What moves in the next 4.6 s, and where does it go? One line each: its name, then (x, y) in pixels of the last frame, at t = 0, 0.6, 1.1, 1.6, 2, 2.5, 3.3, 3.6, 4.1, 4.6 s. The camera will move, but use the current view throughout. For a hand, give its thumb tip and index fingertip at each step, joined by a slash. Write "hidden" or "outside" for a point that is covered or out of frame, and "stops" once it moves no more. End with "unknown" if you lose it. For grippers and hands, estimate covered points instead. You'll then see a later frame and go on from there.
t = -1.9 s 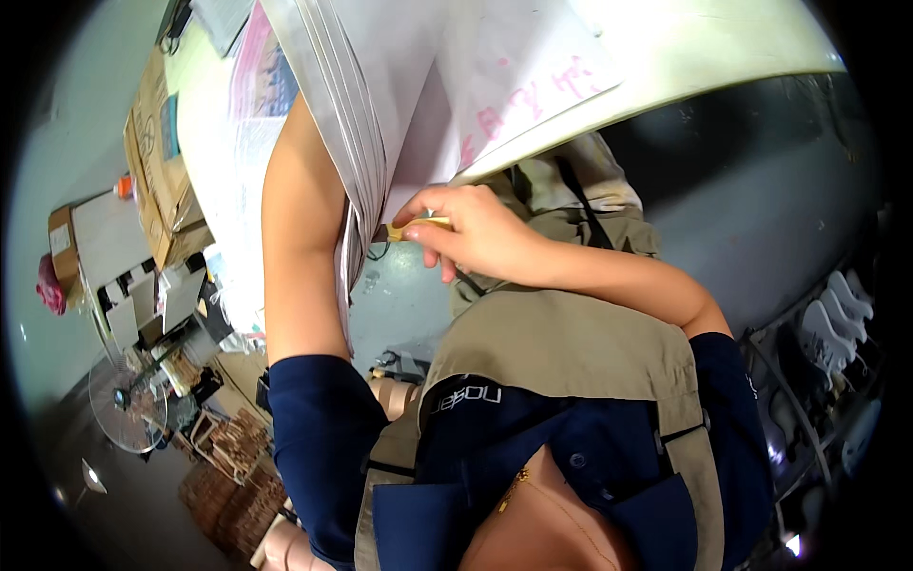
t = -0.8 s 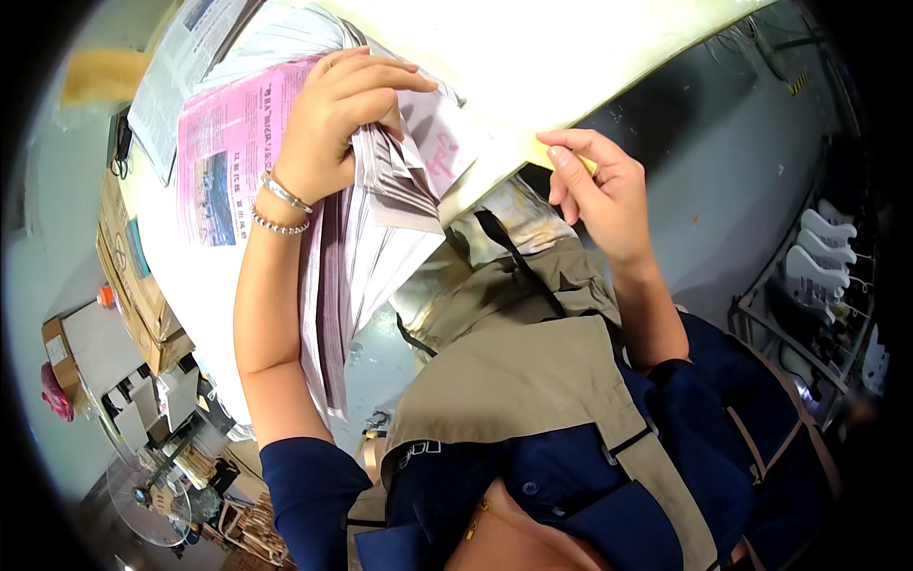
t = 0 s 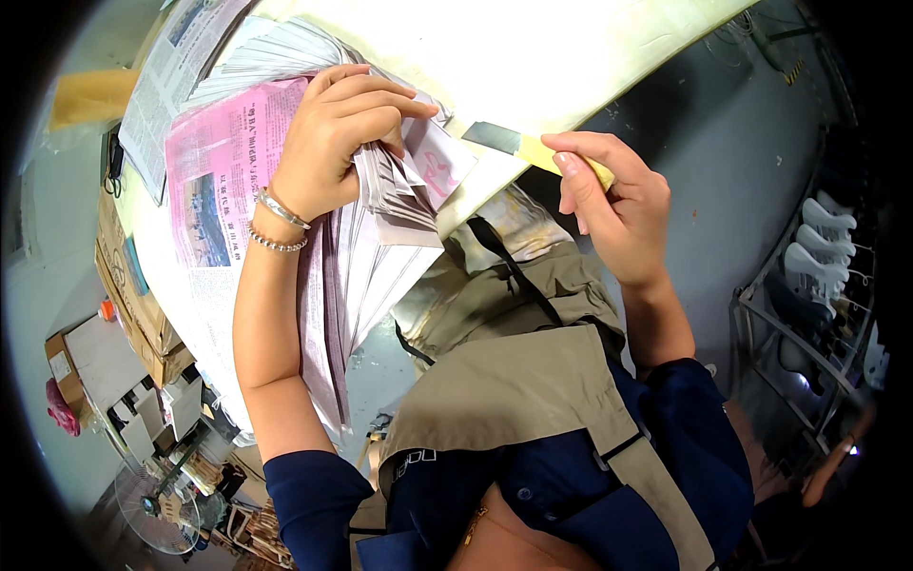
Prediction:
stack of pink-tinted newspapers: (292, 214) (287, 218) (295, 217) (294, 225) (293, 226) (290, 232) (291, 240) (285, 245) (262, 278) (289, 234)
yellow-handled knife: (534, 151) (507, 165) (507, 127) (503, 136) (495, 140) (478, 162) (455, 194) (383, 283) (443, 272) (506, 260)
left hand: (391, 148)/(379, 150) (381, 149)/(375, 153) (381, 139)/(395, 143) (406, 149)/(397, 140) (374, 139)/(404, 136) (400, 138)/(385, 131) (397, 132)/(371, 136) (290, 103)/(314, 95) (236, 126)/(262, 106) (402, 155)/(433, 123)
right hand: (560, 158)/(545, 141) (534, 173)/(517, 153) (511, 101)/(497, 113) (510, 113)/(500, 127) (503, 121)/(491, 129) (490, 140)/(479, 149) (466, 178)/(454, 188) (390, 274)/(387, 279) (322, 387)/(333, 394) (526, 244)/(511, 247)

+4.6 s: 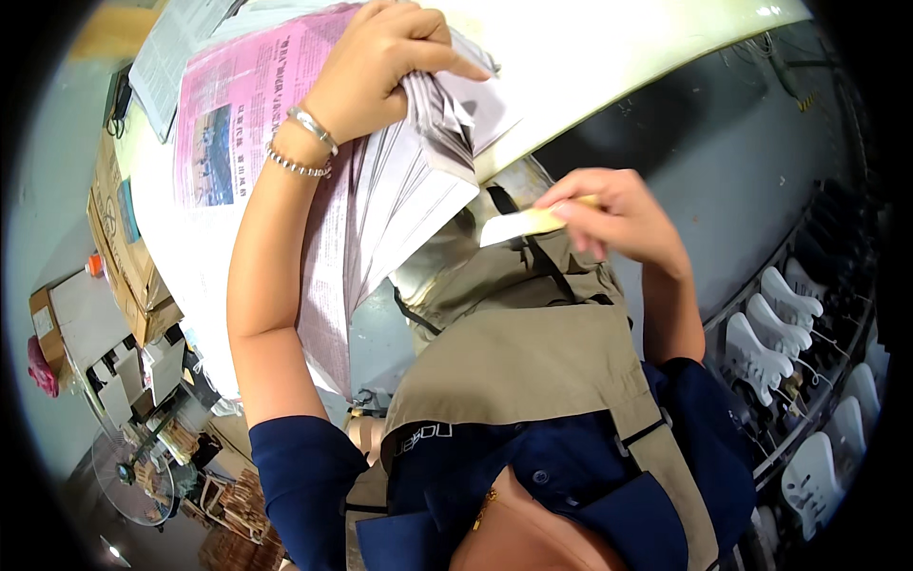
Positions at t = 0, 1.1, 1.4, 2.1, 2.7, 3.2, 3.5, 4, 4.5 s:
stack of pink-tinted newspapers: (314, 164) (320, 149) (321, 147) (320, 153) (324, 150) (318, 157) (315, 162) (316, 165) (291, 181)
yellow-handled knife: (535, 220) (579, 106) (569, 107) (554, 89) (539, 108) (507, 127) (510, 125) (479, 164) (359, 281)
left hand: (447, 97)/(483, 73) (438, 104)/(436, 94) (422, 85)/(442, 95) (422, 78)/(447, 93) (439, 91)/(446, 94) (434, 87)/(422, 83) (449, 87)/(438, 78) (434, 64)/(407, 67) (299, 32)/(322, 47)
right hand: (557, 205)/(540, 208) (602, 121)/(592, 100) (591, 119)/(580, 100) (567, 66)/(548, 78) (556, 91)/(537, 99) (524, 111)/(506, 119) (521, 106)/(509, 114) (491, 151)/(476, 159) (347, 295)/(345, 295)

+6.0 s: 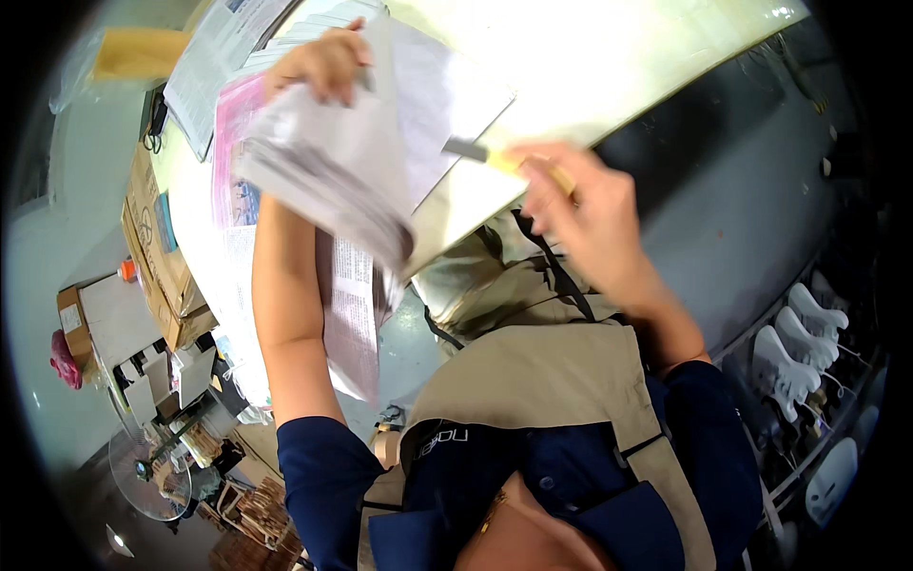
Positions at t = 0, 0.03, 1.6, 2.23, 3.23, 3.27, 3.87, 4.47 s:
stack of pink-tinted newspapers: (328, 171) (319, 170) (355, 183) (411, 229) (249, 196) (223, 181) (266, 100) (308, 120)
yellow-handled knife: (502, 161) (518, 139) hidden hidden hidden hidden (530, 44) hidden
left hand: (319, 89)/(318, 102) (290, 91)/(296, 102) (394, 50)/(366, 22) (267, 330)/(228, 324) (224, 358)/(197, 338) (189, 344)/(167, 330) (169, 226)/(154, 213) (217, 227)/(182, 218)
right hand: (525, 178)/(513, 158) (539, 151)/(525, 129) (400, 41)/(435, 73) (570, 170)/(559, 129) (569, 58)/(573, 6) outside outside (477, 5)/outside

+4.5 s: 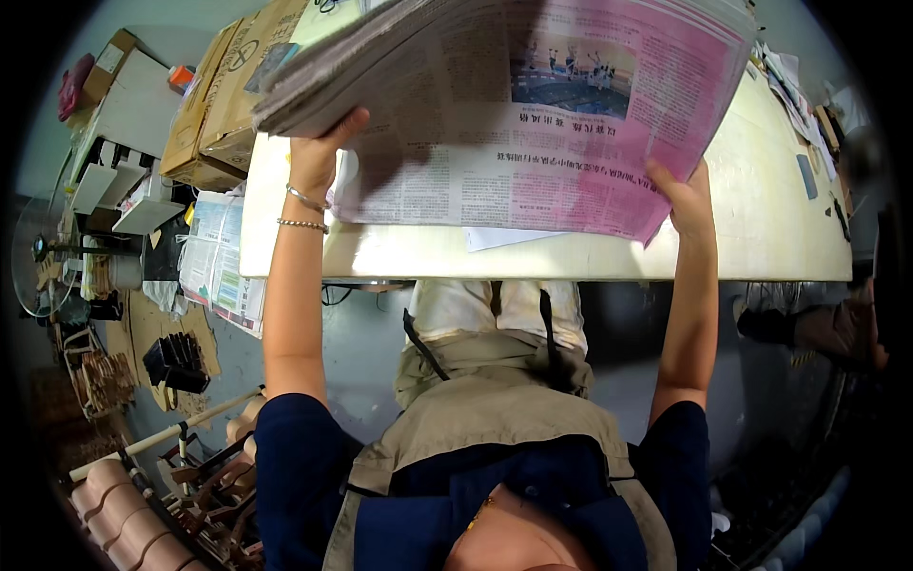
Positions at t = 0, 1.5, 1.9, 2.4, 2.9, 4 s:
stack of pink-tinted newspapers: (506, 121) (606, 71) (682, 249) (695, 243) (695, 236) (702, 239)
stapled white paper document: (511, 237) (511, 237) (511, 237) (542, 126) (496, 141) (533, 129)
left hand: (357, 116)/(333, 80) outside (569, 10)/outside (456, 140)/(459, 136) (368, 145)/(316, 128) (563, 144)/(557, 103)
right hand: (649, 153)/(655, 132) (697, 209)/(693, 182) (690, 333)/(683, 324) (698, 339)/(688, 327) stops

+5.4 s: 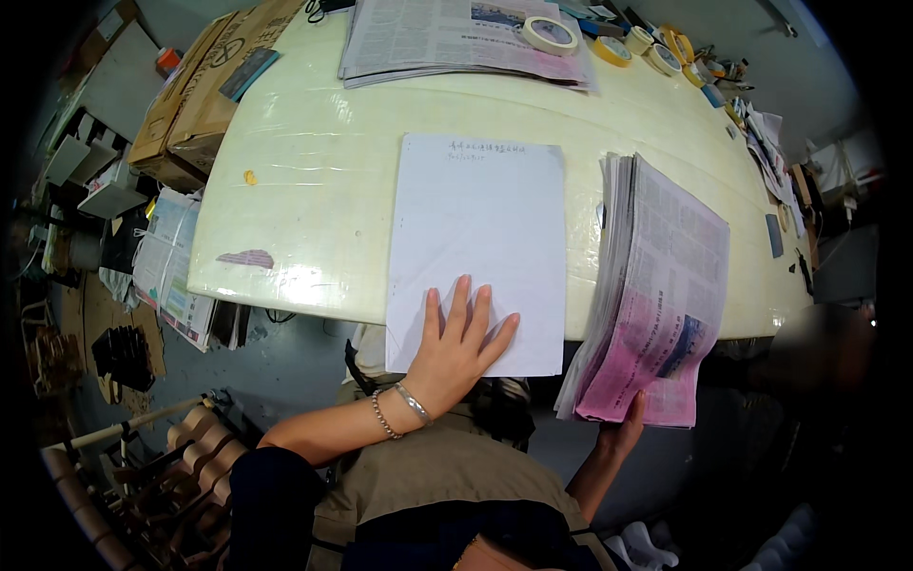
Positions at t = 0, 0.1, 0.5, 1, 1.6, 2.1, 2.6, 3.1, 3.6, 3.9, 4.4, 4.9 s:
stack of pink-tinted newspapers: (656, 293) (657, 293) (656, 292) (659, 292) (660, 298) (661, 292) (657, 292) (672, 298) (706, 299) (707, 322) (724, 336) (442, 226)
stapled white paper document: (478, 254) (478, 254) (477, 254) (477, 254) (405, 199) (307, 242) (255, 225) (140, 80) (219, 79) stops
left hand: (470, 345)/(514, 314) (472, 346)/(515, 314) (473, 345)/(517, 314) (472, 345)/(516, 313) (284, 267)/(334, 231) (271, 299)/(301, 273) (240, 290)/(225, 263) (140, 138)/(140, 127) (454, 185)/(482, 209) (627, 244)/(647, 299) (657, 196)/(667, 183) (355, 173)/(351, 159)
right hand: (643, 394)/(636, 379) (643, 394)/(636, 379) (642, 392)/(636, 377) (644, 391)/(638, 377) (644, 389)/(637, 375) (653, 388)/(647, 374) (653, 385)/(646, 374) (654, 388)/(648, 373) (698, 399)/(685, 380) (697, 404)/(686, 384) (680, 404)/(689, 378) (447, 312)/(440, 290)

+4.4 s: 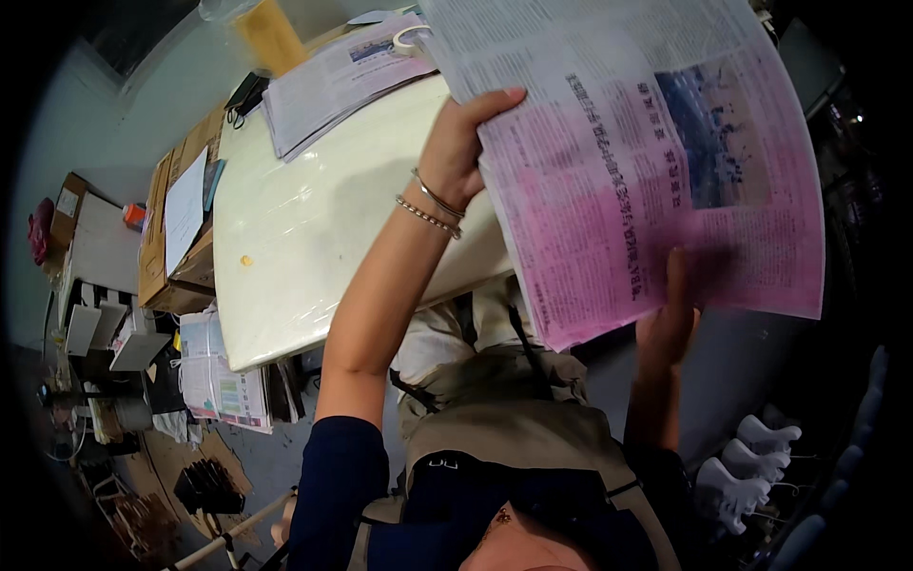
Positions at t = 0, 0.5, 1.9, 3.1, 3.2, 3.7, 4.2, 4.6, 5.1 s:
stack of pink-tinted newspapers: (642, 157) (407, 227) (442, 199) (419, 188) (430, 197) (430, 196) (430, 196) (423, 198) (436, 202)
yellow-handled knife: hidden (542, 161) (535, 161) (613, 149) (616, 151) (616, 148) (622, 152) (631, 188) (594, 230)
left hand: (512, 96)/(524, 84) (321, 221)/(316, 215) (527, 241)/(535, 217) (496, 234)/(501, 221) (498, 232)/(505, 221) (508, 226)/(511, 219) (509, 231)/(511, 230) (515, 240)/(520, 229) (525, 259)/(528, 234)
right hand: (671, 252)/(669, 227) (435, 285)/(426, 275) (532, 170)/(545, 168) (606, 161)/(605, 164) (609, 160)/(609, 164) (615, 158)/(616, 158) (621, 165)/(621, 166) (638, 199)/(627, 201) (610, 239)/(599, 243)

